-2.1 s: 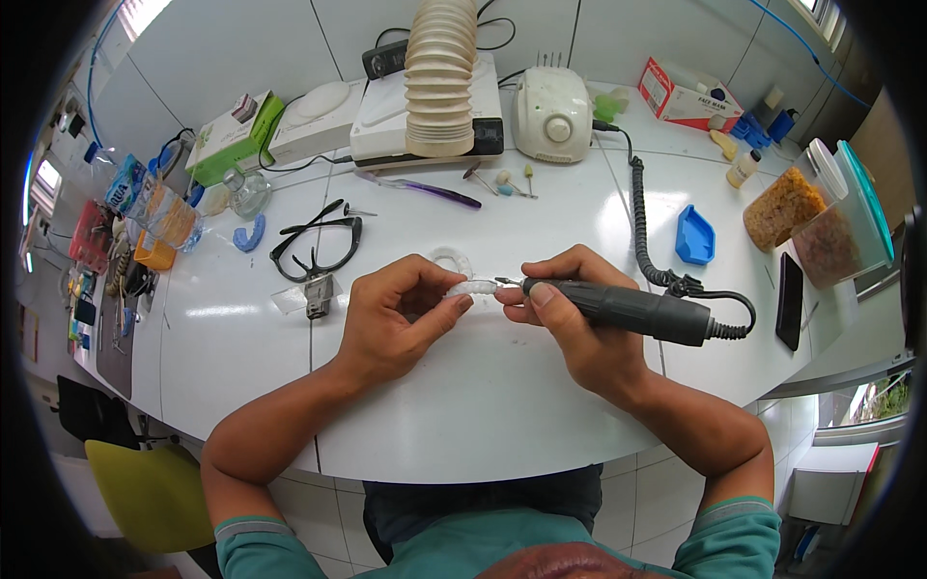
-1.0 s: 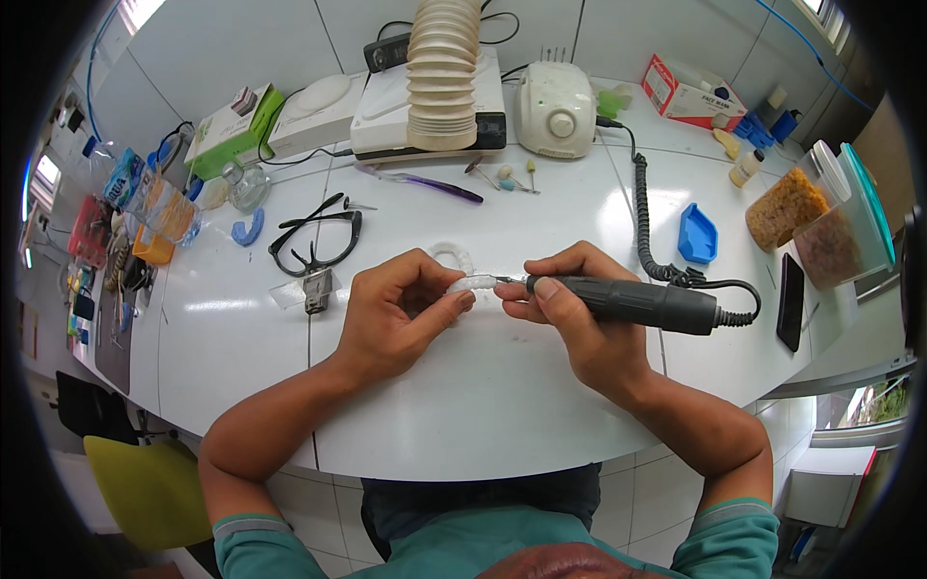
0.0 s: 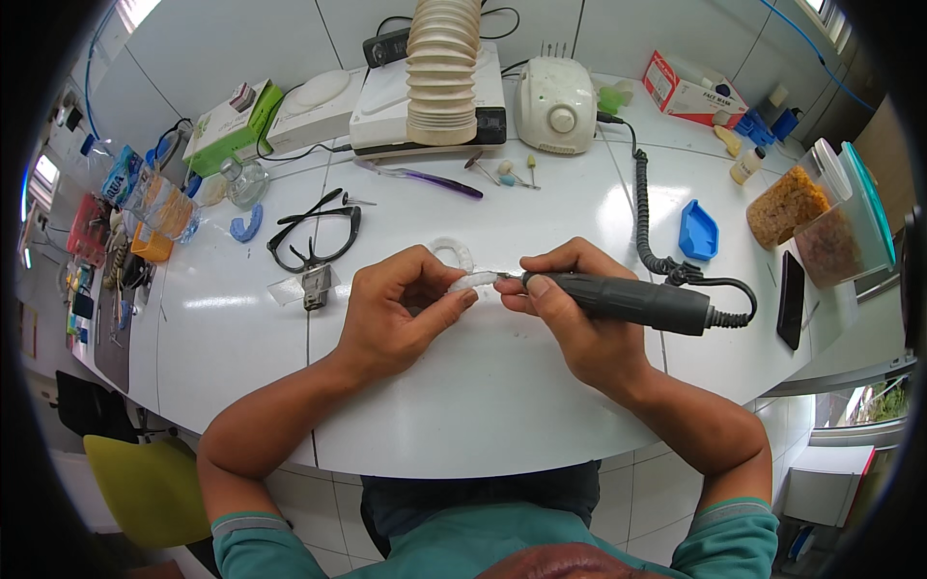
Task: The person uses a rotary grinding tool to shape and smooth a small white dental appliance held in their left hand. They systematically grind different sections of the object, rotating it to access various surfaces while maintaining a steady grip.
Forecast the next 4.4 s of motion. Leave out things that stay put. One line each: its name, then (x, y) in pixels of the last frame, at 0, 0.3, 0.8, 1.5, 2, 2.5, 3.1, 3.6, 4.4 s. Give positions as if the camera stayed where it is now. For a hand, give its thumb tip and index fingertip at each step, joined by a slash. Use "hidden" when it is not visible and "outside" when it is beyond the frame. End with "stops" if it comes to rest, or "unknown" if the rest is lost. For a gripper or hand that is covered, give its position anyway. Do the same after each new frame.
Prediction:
dark gray rotary grinding handpiece: (621, 298) (621, 299) (617, 310) (611, 317) (610, 317) (603, 319) (608, 307) (588, 314) (564, 328)
translucent white dental appliance: (474, 278) (474, 278) (474, 279) (475, 279) (476, 275) (477, 275) (486, 268) (480, 265) (491, 286)
left hand: (462, 299)/(453, 289) (460, 299)/(454, 287) (460, 298)/(455, 288) (466, 296)/(457, 289) (471, 296)/(461, 280) (471, 300)/(466, 276) (469, 299)/(461, 277) (465, 301)/(451, 273) (479, 333)/(465, 289)
right hand: (530, 279)/(525, 271) (529, 281)/(525, 271) (526, 284)/(524, 270) (518, 291)/(516, 268) (521, 290)/(518, 259) (517, 295)/(513, 260) (523, 281)/(519, 254) (514, 287)/(525, 252) (497, 299)/(509, 275)

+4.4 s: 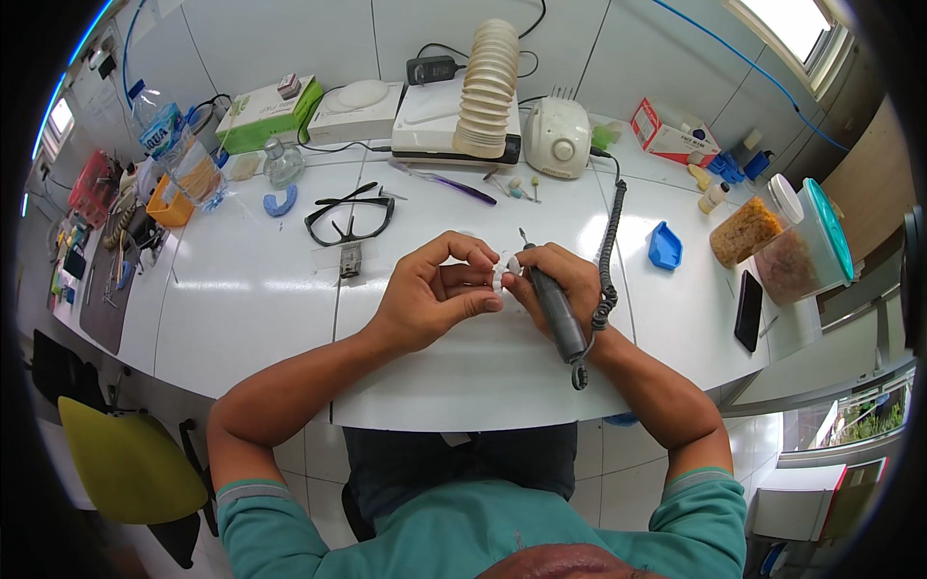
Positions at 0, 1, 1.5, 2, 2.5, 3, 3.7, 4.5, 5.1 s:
dark gray rotary grinding handpiece: (556, 308) (614, 297) (608, 305) (603, 300) stops
left hand: (492, 304)/(485, 267) (481, 288)/(480, 275) (478, 293)/(479, 282) stops
right hand: (504, 283)/(516, 263) (550, 270)/(546, 233) (539, 285)/(546, 277) (532, 284)/(542, 280) stops

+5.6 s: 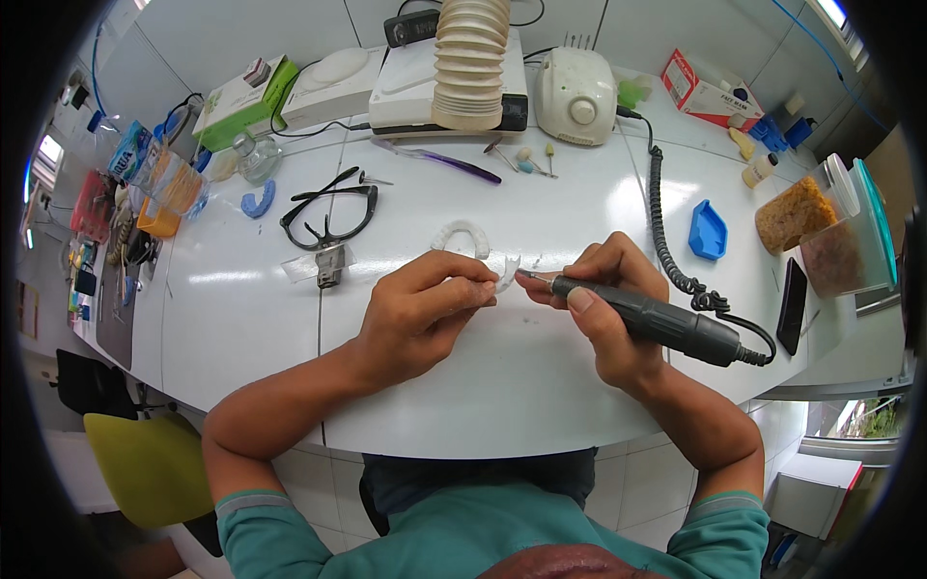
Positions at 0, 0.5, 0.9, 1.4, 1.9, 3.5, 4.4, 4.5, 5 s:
dark gray rotary grinding handpiece: (650, 317) (637, 332) (634, 309) (630, 305) (629, 309) (626, 317) (627, 309) stops
right hand: (569, 290)/(575, 279) (557, 310)/(565, 290) (550, 286)/(559, 276) (541, 285)/(556, 282) (540, 288)/(556, 284) (538, 296)/(554, 288) (543, 289)/(552, 285) stops

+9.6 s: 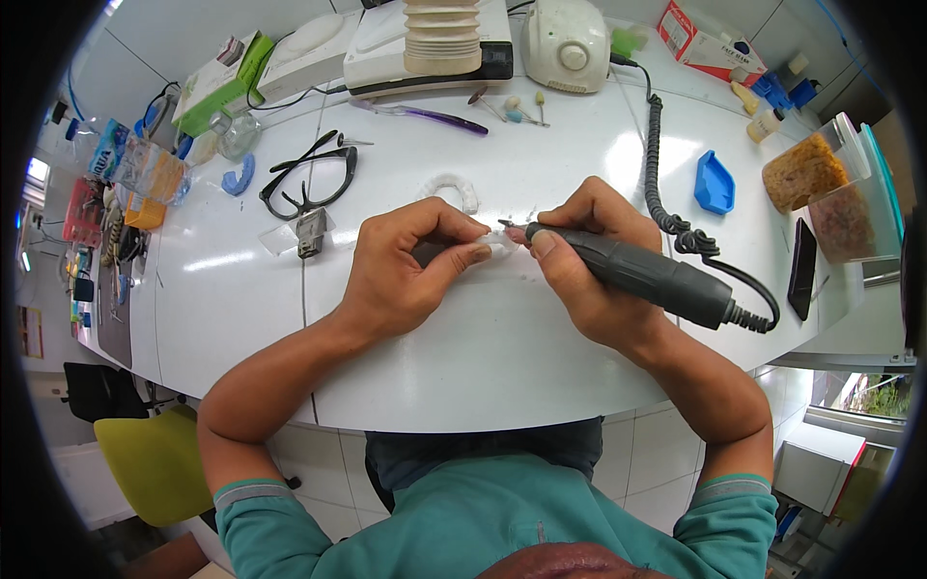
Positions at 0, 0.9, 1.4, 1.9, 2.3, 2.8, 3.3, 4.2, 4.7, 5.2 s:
dark gray rotary grinding handpiece: (634, 269) (576, 299) (570, 308) (582, 300) (614, 257) (634, 233) (637, 262) stops
translucent white dental appliance: (497, 240) (498, 246) (503, 245) (491, 258) (496, 232) (499, 237) (497, 242) stops
left hand: (478, 252)/(473, 239) (486, 270)/(489, 254) (489, 266)/(484, 262) (434, 198)/(436, 206) (476, 242)/(470, 206) (474, 248)/(471, 234) (477, 254)/(473, 238) stops
right hand: (534, 238)/(551, 226) (520, 261)/(510, 243) (537, 274)/(512, 258) (526, 270)/(517, 255) (523, 233)/(522, 228) (549, 196)/(541, 158) (535, 245)/(556, 237) stops

